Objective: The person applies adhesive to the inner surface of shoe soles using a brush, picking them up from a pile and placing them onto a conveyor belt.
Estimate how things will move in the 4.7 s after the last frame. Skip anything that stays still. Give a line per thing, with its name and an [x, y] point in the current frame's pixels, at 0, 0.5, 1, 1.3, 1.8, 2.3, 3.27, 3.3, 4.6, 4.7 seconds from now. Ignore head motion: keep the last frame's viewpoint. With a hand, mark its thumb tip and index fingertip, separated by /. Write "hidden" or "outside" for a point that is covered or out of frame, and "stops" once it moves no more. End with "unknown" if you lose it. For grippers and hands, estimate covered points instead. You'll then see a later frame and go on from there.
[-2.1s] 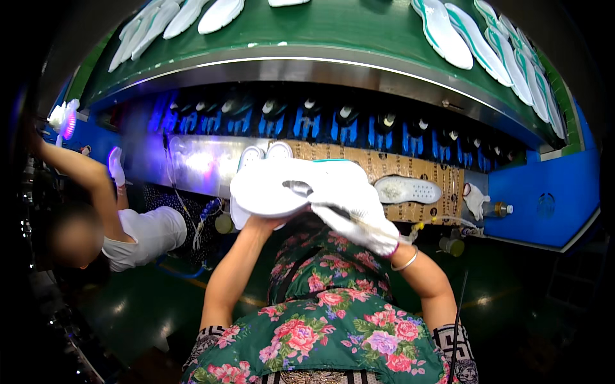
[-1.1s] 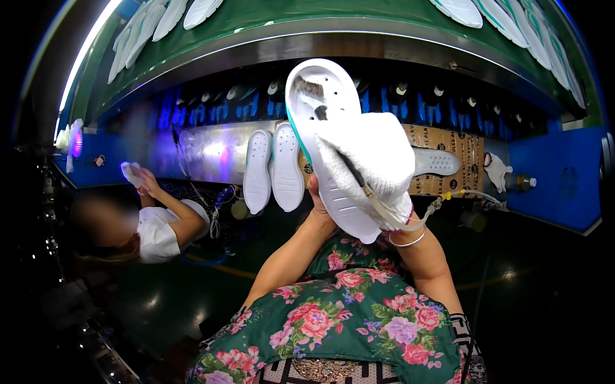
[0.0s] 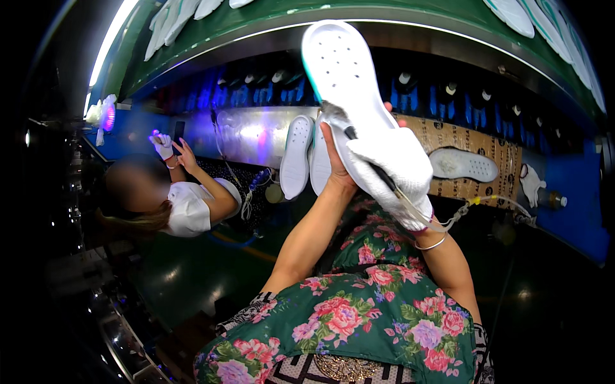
adhesive brush with feed tube: [370, 158] [396, 175] [369, 200] [367, 201] [385, 191] [379, 192] [445, 167] [463, 169] [439, 178] [438, 179]
white shoe sole with teal stripe: [353, 110] [335, 107] [340, 98] [341, 99] [356, 98] [374, 96] [371, 119] [375, 114] outside outside
white shoe sole with teal stripe: [510, 14] [510, 14] [510, 14] [510, 14] [510, 14] [510, 14] [510, 14] [510, 14] outside outside
left hand: [309, 125]/[374, 97] [291, 127]/[353, 88] [296, 112]/[358, 83] [295, 93]/[371, 82] [304, 74]/[392, 89] [304, 83]/[385, 87] [306, 122]/[387, 106] [299, 125]/[391, 101] [470, 15]/outside [474, 14]/outside
right hand: [361, 160]/[361, 145] [368, 174]/[368, 162] [357, 199]/[350, 189] [353, 199]/[350, 191] [364, 191]/[363, 181] [364, 192]/[359, 182] [448, 176]/[453, 159] [461, 177]/[465, 161] [438, 179]/[440, 170] [437, 179]/[440, 171]

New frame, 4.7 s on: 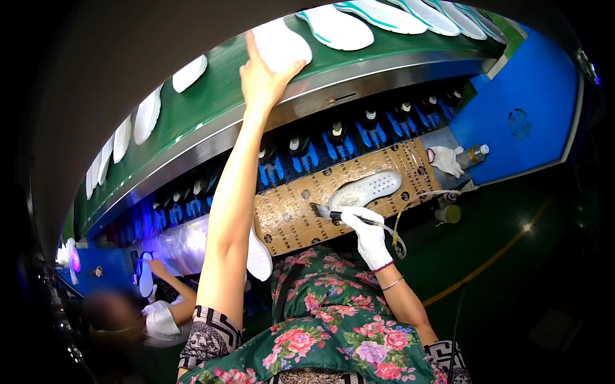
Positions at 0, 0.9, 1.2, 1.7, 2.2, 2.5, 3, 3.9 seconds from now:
adhesive brush with feed tube: [346, 218] [334, 198] [265, 230] [265, 230] [248, 238] [254, 223] [255, 261] [265, 260]
white shoe sole with teal stripe: [281, 45] [158, 193] [240, 275] [251, 260] [248, 249] [241, 245] [236, 236] [204, 233]
left hand: [304, 64]/[246, 34] [116, 243]/[111, 235] [194, 230]/[209, 221] [229, 258]/[280, 235] [231, 249]/[263, 218] [221, 251]/[248, 219] [211, 246]/[234, 218] [183, 241]/[222, 201]
right hand: [345, 218]/[345, 210] [341, 199]/[335, 191] [267, 238]/[258, 225] [259, 238]/[254, 228] [246, 238]/[230, 232] [249, 234]/[236, 221] [250, 267]/[238, 261] [262, 265]/[249, 262]

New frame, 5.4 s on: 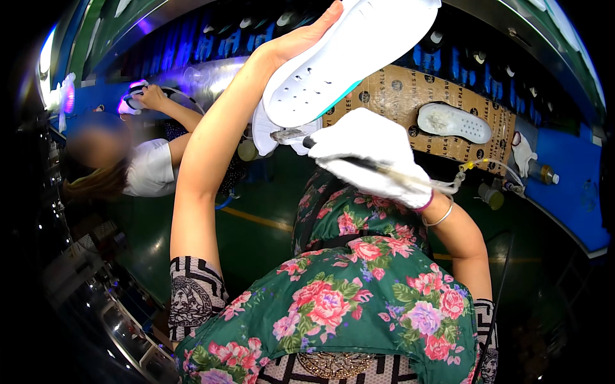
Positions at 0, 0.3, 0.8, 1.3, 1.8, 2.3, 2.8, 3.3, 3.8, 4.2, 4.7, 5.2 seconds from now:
adhesive brush with feed tube: [341, 156] [342, 152] [343, 143] [391, 74] [369, 124] [376, 80] [376, 79] [365, 94] [385, 90] [365, 107] [361, 138] [354, 160]
white shoe sole with teal stripe: [348, 53] [347, 66] [337, 63] [319, 68] [318, 94] [333, 87] [336, 77] [338, 65] [341, 53] [328, 47] [337, 59] [357, 53]
left hand: [333, 1]/[360, 27] [367, 24]/[357, 42] [356, 17]/[355, 41] [321, 60]/[345, 56] [279, 114]/[329, 87] [291, 112]/[346, 82] unknown
right hand: [328, 160]/[317, 151] [327, 156]/[316, 146] [331, 150]/[324, 140] [374, 76]/[372, 64] [364, 133]/[359, 118] [368, 86]/[361, 59] [356, 95]/[360, 65] [350, 104]/[354, 77] [375, 97]/[378, 81] [360, 117]/[358, 102] [350, 151]/[343, 132] [341, 162]/[334, 151]

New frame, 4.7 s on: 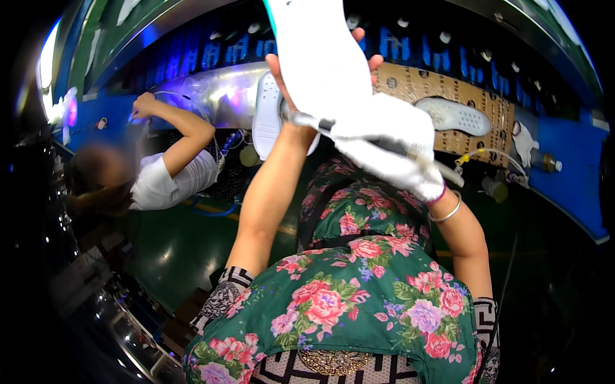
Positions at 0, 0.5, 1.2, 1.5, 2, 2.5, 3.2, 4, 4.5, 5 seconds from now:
adhesive brush with feed tube: [357, 134] [352, 158] [369, 139] [373, 121] [431, 77] [461, 120] [402, 115] [355, 100] [369, 74] [361, 72]
white shoe sole with teal stripe: [322, 53] [335, 43] [380, 34] [365, 25] [383, 61] outside outside outside stops
white shoe sole with teal stripe: hidden hidden hidden hidden hidden hidden hidden [324, 146] [328, 105] [322, 106]
left hand: [257, 60]/[339, 23] [261, 21]/[375, 23] [277, 0]/[383, 19] [282, 1]/[377, 26] [297, 55]/[372, 66] outside outside [270, 95]/[319, 83] [265, 105]/[331, 72] [266, 100]/[338, 71]
right hand: [347, 149]/[338, 129] [339, 161]/[331, 149] [354, 139]/[353, 128] [353, 132]/[352, 119] [417, 65]/[420, 47] [461, 122]/[464, 113] [404, 116]/[403, 106] [343, 113]/[337, 91] [352, 77]/[349, 50] [344, 89]/[336, 64]

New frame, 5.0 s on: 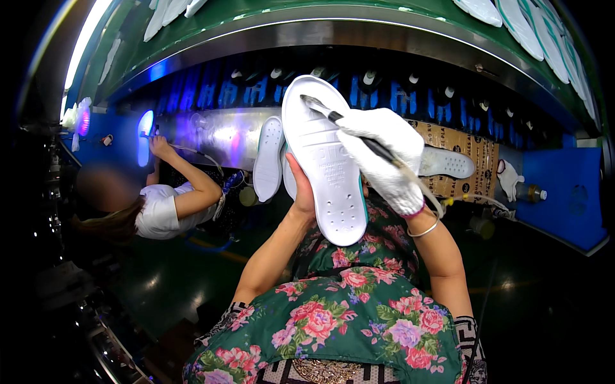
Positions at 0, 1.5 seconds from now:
adhesive brush with feed tube: [357, 135] [335, 200]
white shoe sole with teal stripe: [325, 160] [284, 115]
left hand: [277, 150]/[339, 128] [239, 105]/[310, 100]
right hand: [344, 149]/[339, 129] [323, 205]/[316, 198]

